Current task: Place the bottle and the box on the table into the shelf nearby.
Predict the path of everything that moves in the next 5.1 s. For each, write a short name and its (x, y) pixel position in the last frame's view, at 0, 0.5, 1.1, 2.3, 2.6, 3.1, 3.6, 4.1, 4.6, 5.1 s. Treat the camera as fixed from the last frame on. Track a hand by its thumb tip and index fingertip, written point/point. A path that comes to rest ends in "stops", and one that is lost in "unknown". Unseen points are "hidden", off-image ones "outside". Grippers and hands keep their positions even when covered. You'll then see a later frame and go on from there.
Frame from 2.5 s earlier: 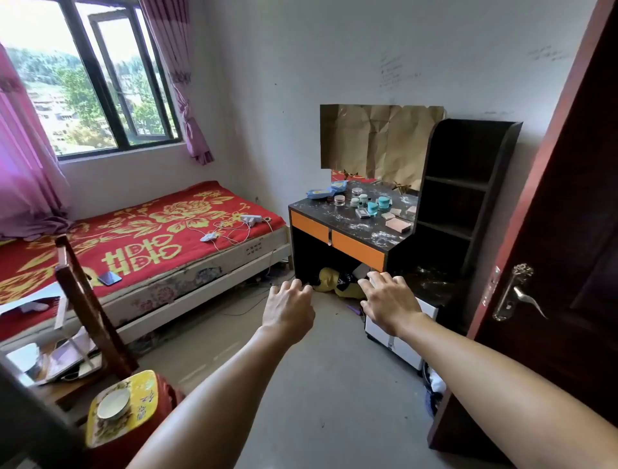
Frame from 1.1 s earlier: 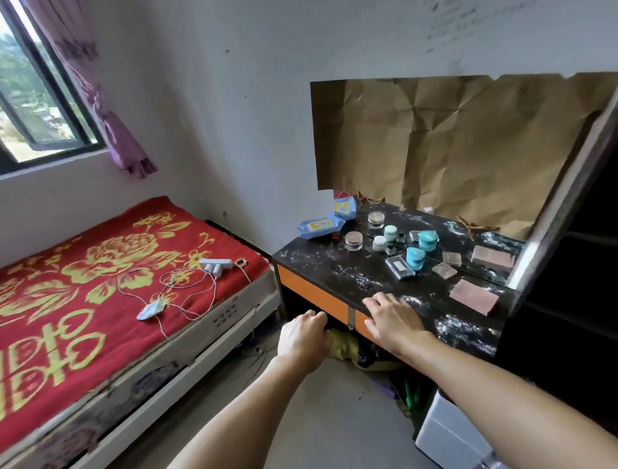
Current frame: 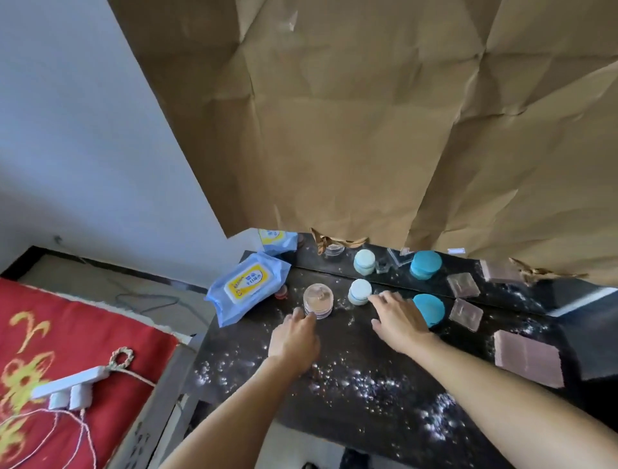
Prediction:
round clear powder jar: (318, 299) (323, 300) (327, 312) outside outside outside outside stops
small white jar: (360, 291) (356, 294) (390, 317) outside outside outside outside outside outside outside
left hand: (315, 332)/(312, 318) (318, 312)/(327, 282) (332, 333)/(337, 297) outside outside outside outside outside (508, 430)/(496, 426) (373, 399)/(367, 396)
right hand: (372, 318)/(371, 300) (360, 307)/(354, 284) (384, 330)/(393, 310) outside outside outside outside outside (567, 408)/(553, 394) (424, 377)/(418, 357)

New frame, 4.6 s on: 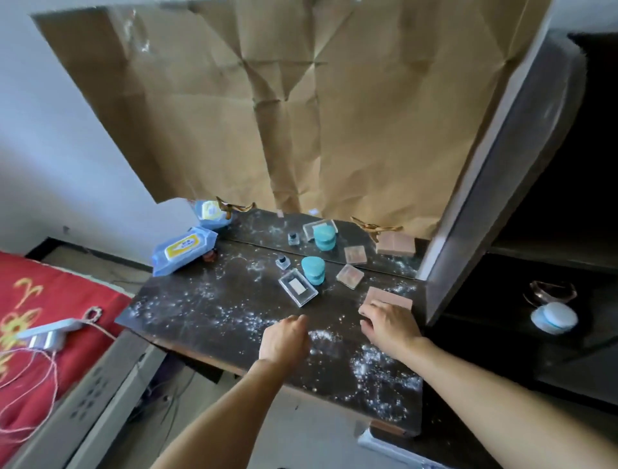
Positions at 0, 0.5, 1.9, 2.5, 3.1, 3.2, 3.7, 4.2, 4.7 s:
small square glass bottle: (283, 262) (283, 262) (276, 267) (368, 323) (510, 361) (526, 353) (531, 316) (523, 317) (533, 304)
flat clear plastic case: (298, 287) (298, 287) (304, 301) (407, 404) outside outside outside outside outside
left hand: (308, 326)/(305, 327) (224, 307)/(224, 308) (273, 273)/(284, 262) (368, 331)/(375, 318) (506, 367)/(513, 345) (521, 361)/(527, 340) (524, 322)/(523, 305) (503, 324)/(505, 308) (517, 316)/(511, 297)
right hand: (361, 317)/(360, 312) (276, 302)/(278, 290) (284, 302)/(315, 280) (378, 399)/(438, 385) (598, 384)/outside outside outside outside (583, 386)/(584, 393)

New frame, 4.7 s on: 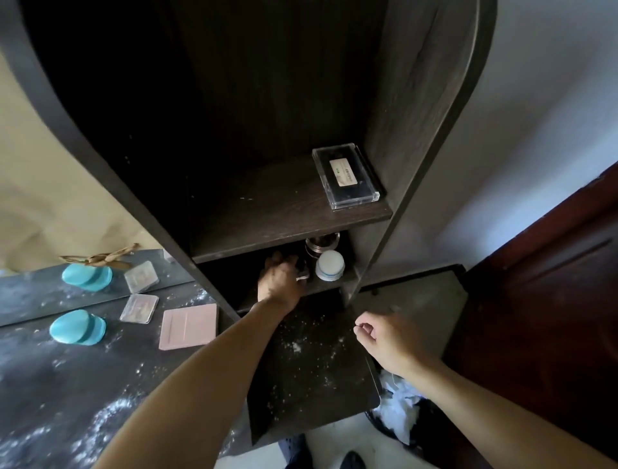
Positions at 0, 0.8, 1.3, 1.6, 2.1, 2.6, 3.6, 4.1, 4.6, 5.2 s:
small red pot: outside outside outside outside hidden hidden hidden hidden hidden (301, 169)
teal round jar: (77, 327) (77, 327) (77, 327) (77, 327) (77, 327) (77, 327) (78, 365) outside (356, 452) (351, 347)
left hand: (305, 278)/(298, 259) outside outside outside outside outside outside (80, 428)/(84, 400) (278, 303)/(286, 275) (305, 181)/(304, 155)
right hand: (357, 326)/(361, 330) (123, 456)/(127, 439) outside outside outside outside (51, 383)/(77, 351) outside/(212, 440) outside/(358, 423) (337, 367)/(348, 316)

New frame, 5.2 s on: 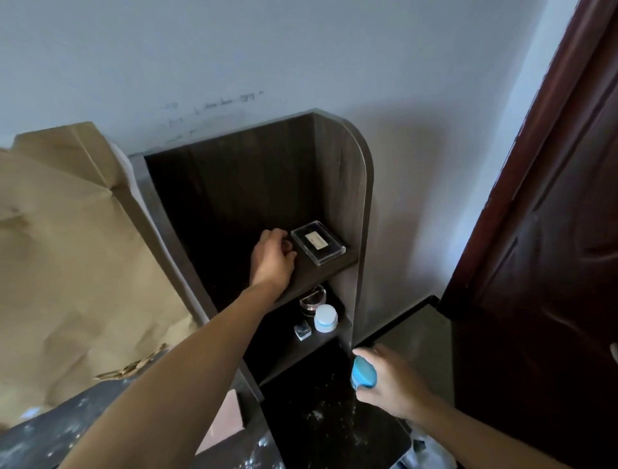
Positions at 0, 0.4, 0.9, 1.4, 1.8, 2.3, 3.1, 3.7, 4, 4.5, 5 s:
teal round jar: (364, 373) (309, 347) (270, 337) (274, 339) (275, 329) stops
pink rectangular box: (224, 421) (224, 421) (224, 421) (224, 421) (224, 421) (208, 422) (222, 434) (265, 416) (313, 384) (355, 305) (301, 277)
small square pink compact: (158, 421) (158, 421) (158, 421) (158, 421) (158, 421) (158, 421) (169, 427) (199, 430) (255, 386) (262, 281) (234, 278)
left hand: (292, 253)/(287, 236) (275, 285)/(269, 268) (249, 354)/(249, 315) (244, 390)/(241, 362) outside outside (167, 443)/(156, 414) (205, 444)/(192, 398) (269, 403)/(237, 353) (271, 290)/(247, 274) (256, 328)/(252, 294)
right hand: (359, 389)/(353, 348) (307, 360)/(295, 327) (270, 349)/(259, 318) (278, 348)/(268, 334) (243, 438)/(238, 432) (210, 441)/(202, 387) outside/(226, 405) (257, 451)/(273, 384) (316, 417)/(315, 352) (357, 336)/(354, 274) (311, 300)/(294, 251)

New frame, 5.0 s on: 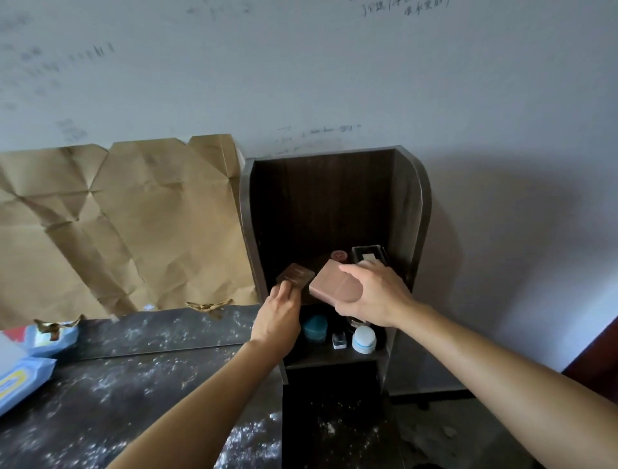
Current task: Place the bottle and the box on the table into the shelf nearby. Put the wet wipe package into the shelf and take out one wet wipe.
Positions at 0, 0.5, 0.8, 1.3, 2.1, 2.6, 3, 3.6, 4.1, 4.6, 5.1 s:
pink rectangular box: (335, 283) (317, 278) (317, 273) (319, 273) (317, 268) stops
blue wet wipe package: (19, 384) (19, 384) (19, 384) (19, 384) (19, 384) (19, 384) (19, 384) outside outside (22, 391) (144, 416)
left hand: (289, 311)/(297, 285) (275, 327)/(287, 303) (268, 324)/(275, 312) (266, 311)/(267, 305) (200, 380)/(201, 369) outside outside outside outside outside (75, 429)/(91, 411)
right hand: (337, 306)/(340, 262) (315, 298)/(316, 266) (309, 289)/(321, 264) (301, 283)/(320, 258) (260, 353)/(263, 348) (68, 450)/(85, 426) (3, 428)/(21, 408) (7, 376)/(30, 359) outside/(10, 384) (1, 387)/(41, 363) (121, 426)/(161, 400)

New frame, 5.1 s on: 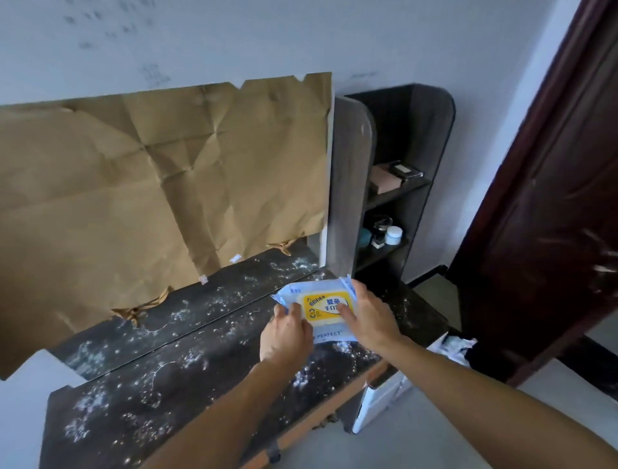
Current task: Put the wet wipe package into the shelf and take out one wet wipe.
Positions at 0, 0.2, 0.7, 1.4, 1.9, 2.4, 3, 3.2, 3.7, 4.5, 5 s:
blue wet wipe package: (321, 308) (373, 275) (420, 186) (384, 169) (385, 172) (388, 173) (390, 175) (391, 174) stops
white wet wipe: hidden hidden hidden hidden hidden hidden hidden hidden (394, 160) (404, 144) (426, 165)
left hand: (304, 317)/(297, 310) (359, 279)/(351, 271) (410, 191)/(400, 186) (394, 174)/(378, 167) (390, 184)/(369, 186) (387, 180)/(371, 168) (396, 166)/(379, 166) (397, 165)/(380, 164) (384, 158)/(380, 164) (382, 159)/(380, 166) (390, 166)/(385, 171)
right hand: (338, 299)/(352, 275) (395, 266)/(408, 245) (444, 176)/(457, 159) (403, 157)/(402, 144) (398, 173)/(387, 162) (393, 135)/(392, 146) (394, 156)/(387, 149) (392, 151)/(384, 145) (394, 157)/(397, 144) (413, 126)/(409, 125) (408, 137)/(405, 136)

